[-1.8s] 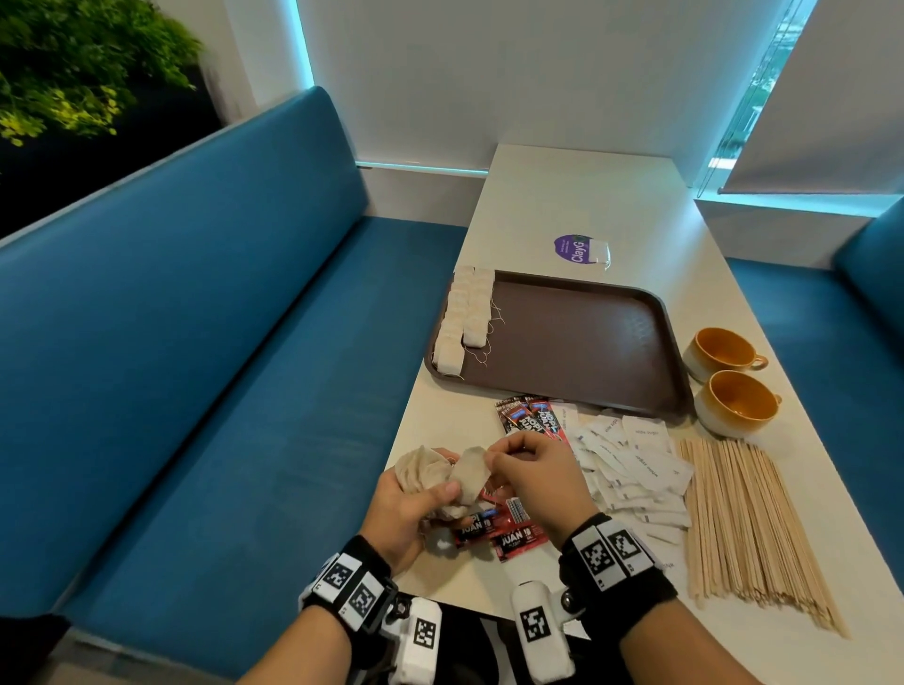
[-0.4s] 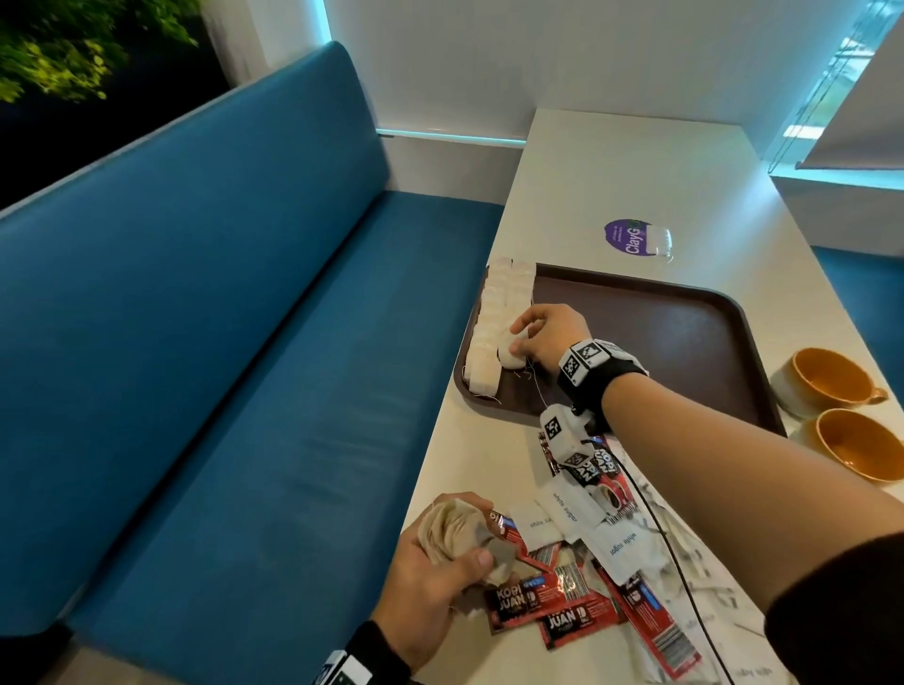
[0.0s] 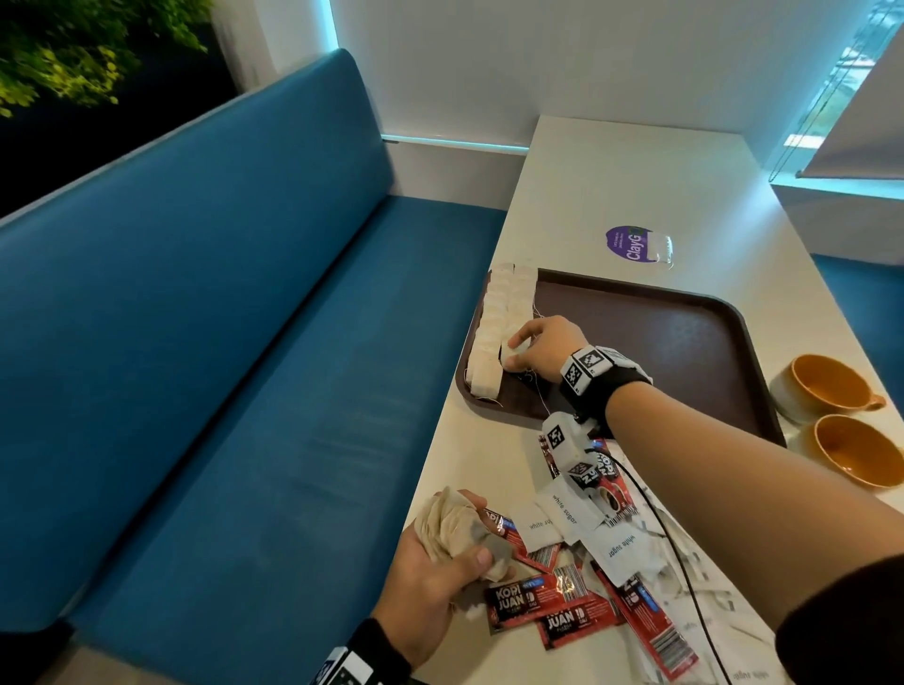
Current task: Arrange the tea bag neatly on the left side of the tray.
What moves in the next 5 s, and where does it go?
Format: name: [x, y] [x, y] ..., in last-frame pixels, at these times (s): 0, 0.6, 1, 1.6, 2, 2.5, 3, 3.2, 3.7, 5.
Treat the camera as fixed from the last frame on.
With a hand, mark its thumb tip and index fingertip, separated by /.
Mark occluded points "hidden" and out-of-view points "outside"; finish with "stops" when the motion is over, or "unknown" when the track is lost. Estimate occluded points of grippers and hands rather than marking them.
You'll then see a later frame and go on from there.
bunch of tea bags: [452, 525] [455, 532] [446, 542] [456, 544] [450, 535] [452, 520] [453, 520] [451, 522] [448, 527] [450, 518]
white tea bag: [510, 354] [523, 370] [523, 370] [523, 370] [523, 370] hidden hidden hidden hidden hidden
white tea bag: hidden hidden [514, 564] [520, 552] [513, 522] [528, 365] [516, 366] [517, 370] [524, 384] hidden
white tea bag: hidden hidden hidden hidden hidden hidden hidden hidden [501, 538] [512, 381]
left hand: [499, 553]/[484, 513] [509, 552]/[494, 533] [500, 542]/[491, 536] [518, 573]/[495, 551] [497, 539]/[489, 539] [482, 554]/[488, 508] [487, 533]/[486, 519] [499, 555]/[488, 523] [505, 560]/[493, 531] [493, 537]/[486, 530]
right hand: [505, 360]/[511, 349] [514, 525]/[520, 510] [517, 589]/[527, 547] [533, 527]/[536, 524] [520, 549]/[521, 536] [533, 379]/[533, 368] [521, 364]/[523, 358] [528, 371]/[527, 369] [516, 523]/[515, 516] [507, 387]/[515, 376]

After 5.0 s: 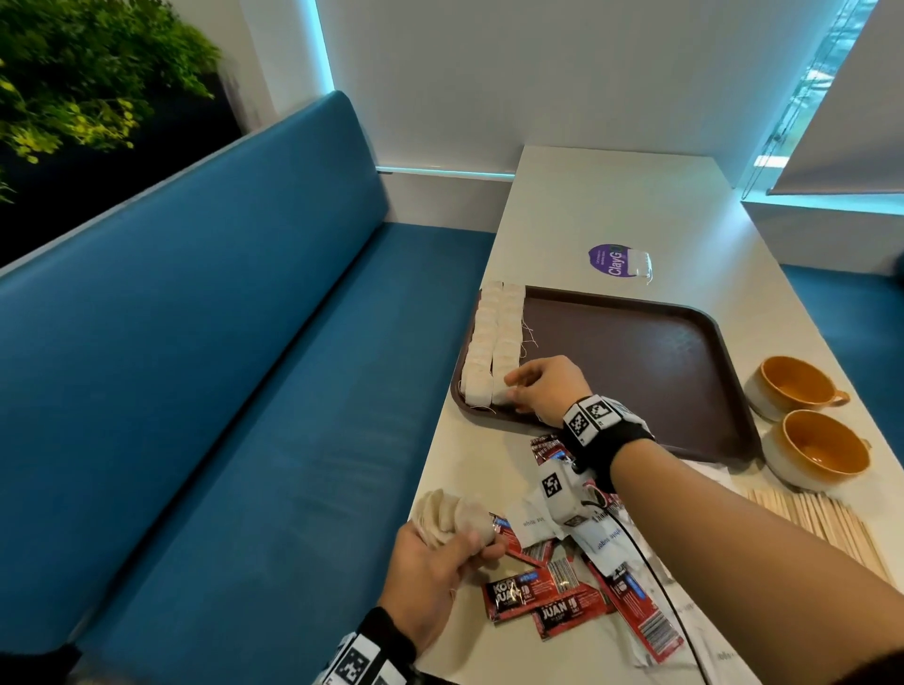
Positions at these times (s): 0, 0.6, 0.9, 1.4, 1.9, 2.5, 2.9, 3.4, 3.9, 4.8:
white tea bag: hidden hidden [488, 508] [506, 528] [568, 382] [504, 396] stops
left hand: [488, 532]/[482, 527] [484, 530]/[482, 520] [485, 529]/[489, 521] [497, 537]/[494, 530] [479, 521]/[472, 487] [484, 531]/[479, 520] [485, 529]/[477, 511] [482, 525]/[479, 509] [485, 530]/[481, 518] [500, 547]/[486, 532]
right hand: [498, 395]/[505, 385] [521, 382]/[520, 374] [520, 485]/[522, 478] [506, 549]/[503, 525] [568, 396]/[573, 371] [508, 404]/[508, 391] [511, 396]/[521, 381] [514, 372]/[522, 377] [509, 435]/[512, 420] [534, 508]/[548, 512]

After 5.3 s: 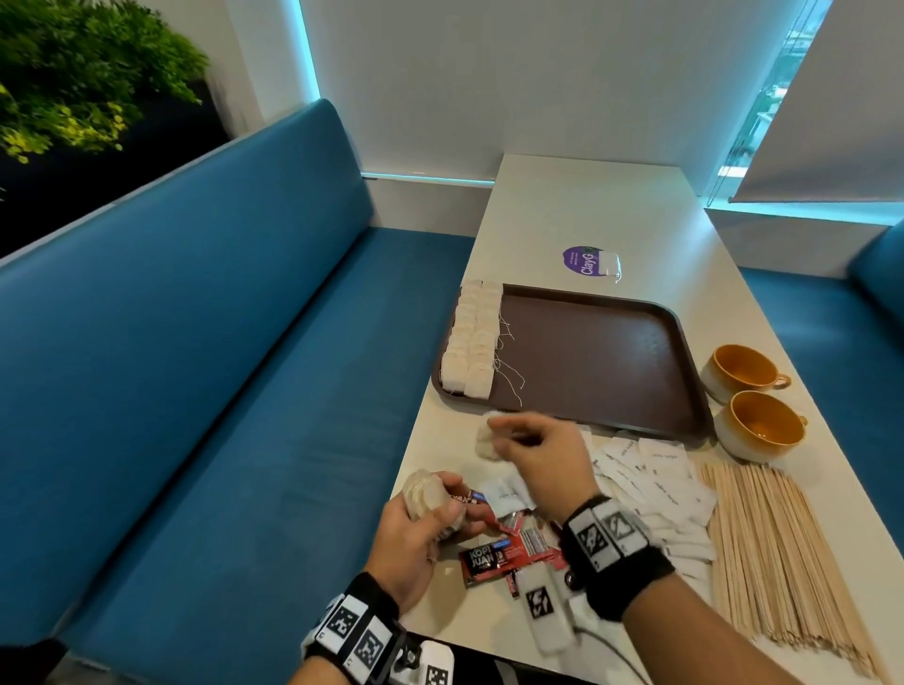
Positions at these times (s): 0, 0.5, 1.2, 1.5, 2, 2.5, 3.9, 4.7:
white tea bag: [490, 438] [454, 372] [453, 375] [456, 377] [456, 377] [456, 377] hidden hidden
white tea bag: hidden hidden hidden [456, 479] [465, 501] [509, 401] [475, 378] [481, 383]
left hand: [461, 503]/[459, 487] [455, 522]/[455, 485] [453, 518]/[452, 484] [454, 502]/[450, 481] [472, 507]/[454, 493] [459, 511]/[457, 484] stops
right hand: [498, 446]/[488, 424] [459, 375]/[449, 361] [450, 380]/[452, 380] [473, 404]/[474, 404] [477, 514]/[476, 498] [510, 417]/[509, 399] [478, 390]/[479, 389] [498, 498]/[491, 479]

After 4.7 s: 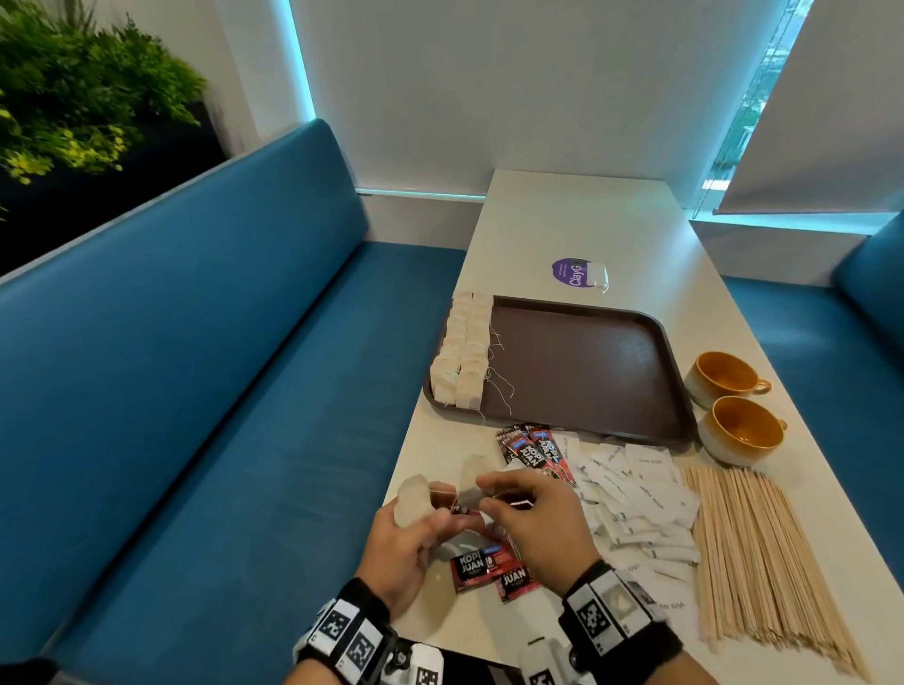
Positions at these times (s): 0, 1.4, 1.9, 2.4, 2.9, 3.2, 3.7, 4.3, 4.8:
bunch of tea bags: [414, 501] [422, 498] [423, 499] [428, 508] [425, 508] [430, 502] [450, 498] stops
white tea bag: [475, 480] [444, 384] [448, 387] [448, 387] hidden hidden hidden hidden hidden
white tea bag: hidden hidden [452, 491] [459, 490] [494, 482] [502, 383] [472, 392] stops
left hand: [450, 514]/[451, 494] [441, 500]/[443, 497] [453, 507]/[447, 492] [454, 508]/[448, 503] [439, 531]/[457, 499] [437, 518]/[446, 498] [453, 513]/[448, 495] stops
right hand: [487, 503]/[479, 485] [441, 396]/[447, 396] [459, 394]/[462, 400] [471, 538]/[459, 518] [493, 505]/[495, 496] [504, 399]/[505, 389] [474, 399]/[472, 397] [487, 369]/[494, 371] [484, 377]/[490, 380]

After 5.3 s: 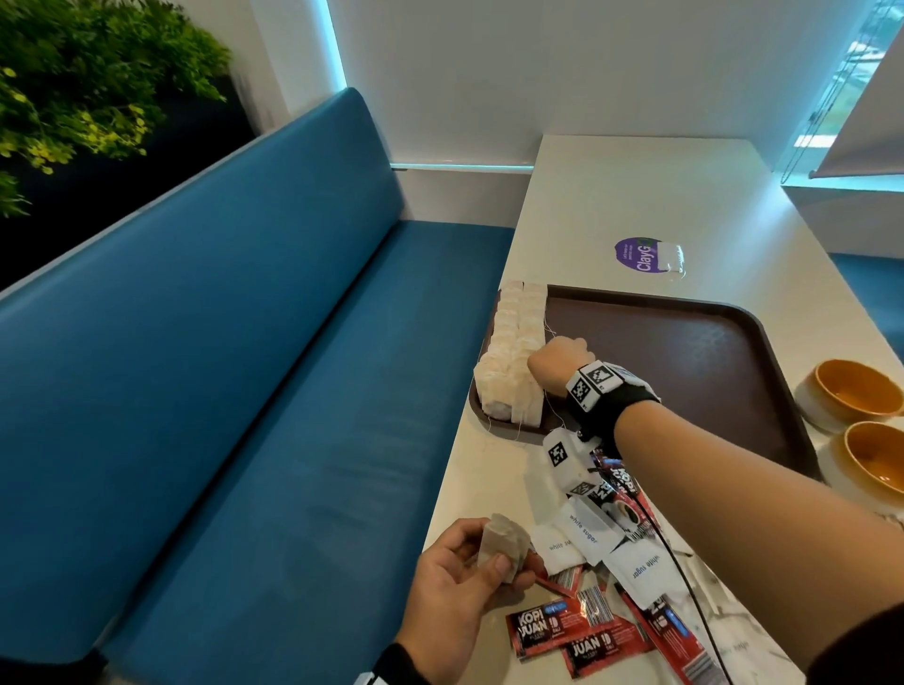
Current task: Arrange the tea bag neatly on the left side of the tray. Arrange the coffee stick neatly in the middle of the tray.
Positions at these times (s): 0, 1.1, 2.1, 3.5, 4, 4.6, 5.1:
bunch of tea bags: [504, 545] [514, 509] [495, 398] hidden hidden hidden hidden
white tea bag: hidden [561, 462] [527, 402] stops
red Kopi Juan coffee stick: [678, 643] [678, 643] [678, 643] [675, 627] [710, 617] [698, 608] outside
white sugar packet: hidden hidden hidden [661, 579] [661, 579] [653, 575] [680, 545]
left hand: [515, 563]/[504, 537] [515, 516]/[492, 510] [492, 394]/[473, 393] [578, 628]/[574, 604] [545, 633]/[549, 601] [605, 610]/[613, 543] [627, 614]/[620, 572]
right hand: [545, 361]/[553, 358] [574, 466]/[570, 461] [534, 400]/[556, 389] [662, 651]/[692, 628] [733, 651]/[742, 622] [660, 590]/[643, 556] [697, 556]/[688, 530]

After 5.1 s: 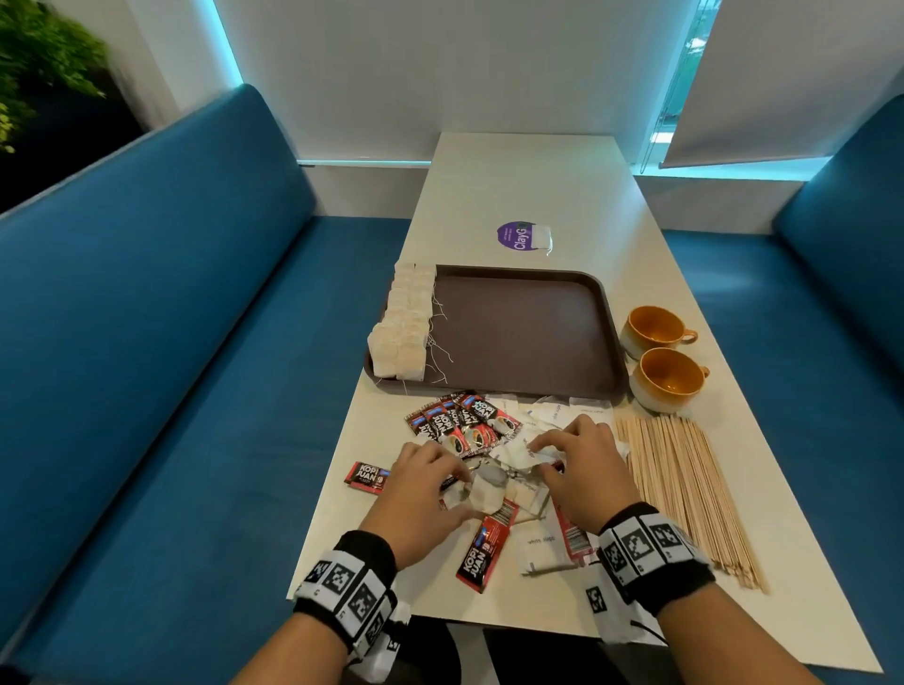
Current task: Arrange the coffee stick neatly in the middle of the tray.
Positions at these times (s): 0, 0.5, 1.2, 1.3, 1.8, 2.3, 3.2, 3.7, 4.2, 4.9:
white tea bag: [480, 494] [467, 475] [401, 500] [404, 503] [440, 510] [411, 474] [455, 507] [412, 446] [385, 424] [384, 359]
white tea bag: hidden hidden [477, 488] [486, 480] [452, 515] hidden hidden hidden [418, 420] [408, 359]
left hand: [479, 505]/[475, 476] [479, 463]/[479, 469] [394, 479]/[401, 475] [399, 483]/[401, 481] [450, 489]/[448, 478] [410, 479]/[427, 482] [465, 510]/[469, 517] [424, 453]/[431, 446] [407, 429]/[408, 420] [387, 367]/[374, 365]
right hand: [534, 457]/[529, 441] [537, 462]/[530, 432] [495, 483]/[500, 483] [506, 473]/[507, 470] [459, 492]/[451, 484] [471, 458]/[470, 415] [524, 479]/[519, 443] [483, 446]/[482, 438] [417, 422]/[423, 426] [410, 367]/[417, 363]

